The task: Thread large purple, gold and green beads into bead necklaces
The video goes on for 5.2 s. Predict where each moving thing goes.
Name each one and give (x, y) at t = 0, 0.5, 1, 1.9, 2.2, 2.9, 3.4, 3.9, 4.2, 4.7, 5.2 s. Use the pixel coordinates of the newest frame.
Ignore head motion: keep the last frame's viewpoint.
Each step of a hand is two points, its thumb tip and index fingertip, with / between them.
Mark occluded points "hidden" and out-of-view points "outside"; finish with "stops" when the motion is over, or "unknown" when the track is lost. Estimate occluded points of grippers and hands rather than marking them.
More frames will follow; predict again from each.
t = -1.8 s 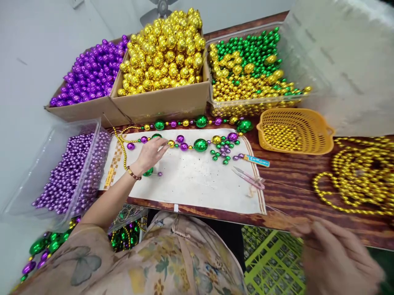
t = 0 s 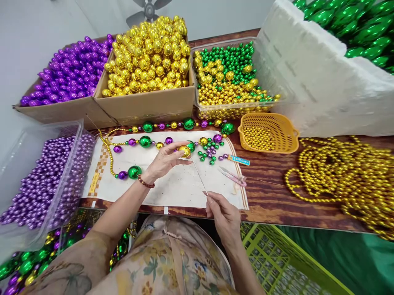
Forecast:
long beading needle with thread: (201, 179) (197, 178) (196, 178) (192, 177) (191, 179) (197, 182) (194, 177) (196, 178) (197, 182) (193, 180) (193, 180)
large gold bead: (185, 152) (187, 153) (190, 158) (185, 153) (182, 152) (189, 161) (187, 154) (191, 155) (190, 160) stops
left hand: (185, 152)/(189, 145) (191, 155)/(192, 146) (192, 161)/(191, 152) (188, 154)/(190, 145) (183, 152)/(185, 144) (189, 169)/(191, 150) (190, 158)/(185, 148) (192, 157)/(193, 144) (195, 162)/(197, 150) stops
right hand: (209, 198)/(202, 194) (204, 197)/(198, 195) (199, 192)/(194, 191) (194, 190)/(188, 190) (194, 195)/(189, 194) (199, 197)/(193, 193) (196, 194)/(190, 190) (200, 192)/(194, 194) (198, 196)/(193, 195) (194, 196)/(189, 195) (193, 195)/(189, 195)

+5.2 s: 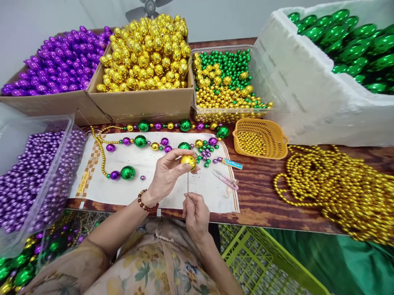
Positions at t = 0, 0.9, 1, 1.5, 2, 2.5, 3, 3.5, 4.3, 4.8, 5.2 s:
long beading needle with thread: (188, 183) (196, 173) (205, 175) (221, 177) (195, 178) (191, 182) (191, 182) (199, 172) (198, 171) (194, 173) (190, 174)
large gold bead: (188, 162) (197, 180) (204, 185) (219, 192) (200, 195) (197, 199) (197, 198) (200, 191) (202, 191) (199, 195) (196, 195)
small green bead: hidden hidden hidden hidden (183, 161) (180, 160) (180, 161) (200, 184) (200, 183) (198, 186) (193, 187)
large purple bead: (164, 142) (164, 142) (164, 142) (164, 142) (164, 142) (164, 142) (164, 142) (164, 142) (171, 135) (190, 157) (188, 154)
left hand: (191, 164)/(192, 154) (201, 182)/(201, 176) (194, 176)/(196, 172) (197, 166)/(199, 161) (184, 160)/(185, 158) (180, 157)/(184, 158) (181, 157)/(185, 161) (196, 170)/(200, 174) (174, 138)/(174, 130) (191, 162)/(193, 151) (187, 154)/(187, 146)
right hand: (187, 198)/(183, 197) (197, 191)/(196, 192) (203, 193)/(202, 195) (215, 201)/(214, 203) (203, 206)/(201, 209) (202, 209)/(200, 215) (202, 208)/(200, 214) (201, 199)/(199, 203) (203, 198)/(201, 203) (202, 203)/(200, 208) (198, 204)/(196, 209)

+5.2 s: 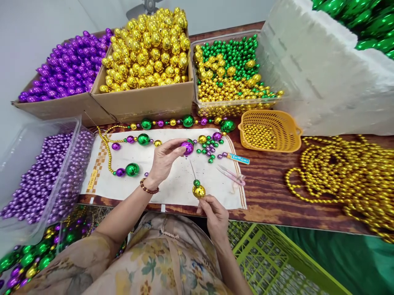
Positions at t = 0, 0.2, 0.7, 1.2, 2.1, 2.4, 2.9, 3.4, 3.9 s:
large gold bead: (199, 191) (197, 191) (198, 189) (197, 189) (195, 189) (196, 187) (196, 185) (198, 181) (196, 182)
small green bead: (196, 183) (195, 182) (196, 181) (195, 181) (193, 180) (194, 179) (195, 178) (195, 174) (194, 173)
large purple bead: (187, 148) (187, 147) (187, 148) (186, 147) (183, 147) (188, 151) (194, 158) (190, 156) (190, 154)
left hand: (186, 148)/(186, 141) (184, 145)/(186, 140) (185, 146)/(187, 142) (183, 144)/(186, 141) (179, 140)/(182, 142) (185, 148)/(186, 144) (194, 162)/(192, 151) (192, 157)/(190, 148) (196, 158)/(189, 148)
right hand: (202, 200)/(199, 205) (201, 199)/(198, 203) (200, 198)/(198, 203) (200, 198)/(197, 202) (198, 197)/(195, 202) (198, 195)/(196, 200) (197, 192)/(195, 199) (201, 190)/(197, 195) (199, 190)/(195, 193)

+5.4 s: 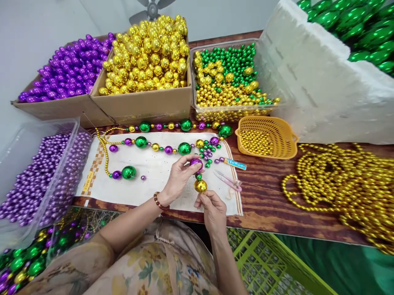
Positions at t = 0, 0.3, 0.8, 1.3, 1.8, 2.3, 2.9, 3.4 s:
long beading needle with thread: (198, 172) (203, 173) (216, 171) (213, 166) (213, 166) (200, 159) (202, 160) (199, 164)
large gold bead: (201, 186) (203, 183) (215, 188) (214, 184) (215, 185) (210, 184) (210, 183) (198, 178)
small green bead: (199, 177) (203, 176) (215, 181) (213, 177) (214, 176) (206, 173) (205, 172) (198, 168)
large purple bead: (196, 165) (204, 164) (216, 173) (213, 167) (214, 165) (201, 160) (201, 159) (199, 157)
left hand: (202, 165)/(200, 158) (209, 170)/(211, 157) (207, 105)/(210, 104) (206, 110)/(208, 109) (224, 99)/(226, 96) (200, 136)/(203, 135) (198, 139)/(201, 135) (202, 144)/(205, 144)
right hand: (201, 194)/(201, 197) (202, 190)/(201, 195) (214, 192)/(211, 196) (214, 192)/(211, 195) (218, 192)/(213, 196) (215, 194)/(211, 199) (214, 193)/(210, 197) (198, 187)/(195, 191)

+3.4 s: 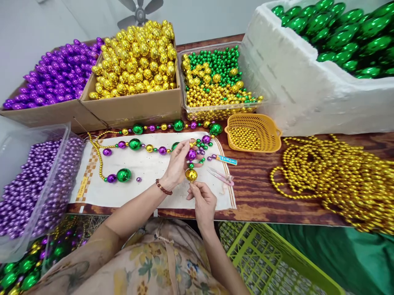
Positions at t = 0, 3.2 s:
small gold bead: (191, 144) (164, 189)
partly strung bead necklace: (124, 175) (117, 192)
left hand: (192, 142)/(196, 141) (166, 187)/(168, 182)
right hand: (192, 183)/(190, 188) (288, 211)/(293, 201)

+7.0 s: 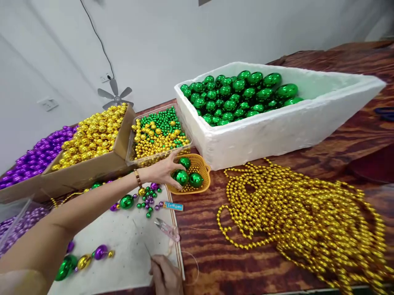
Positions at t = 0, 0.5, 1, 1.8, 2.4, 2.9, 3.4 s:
long beading needle with thread: (148, 251) (144, 248) (136, 246) (118, 269) (122, 263) (125, 257) (108, 282)
large green bead: (175, 173) (108, 189) (107, 283) outside (101, 294) outside (66, 282)
left hand: (182, 191)/(187, 173) (99, 186)/(115, 186) outside/(114, 260) outside/(97, 291) outside/(100, 283) outside/(93, 279) (57, 289)/(74, 260)
right hand: (156, 259)/(147, 264) (148, 263)/(145, 263) (134, 270)/(136, 266) (109, 286)/(118, 281) (115, 273)/(122, 271) (116, 280)/(126, 266) outside

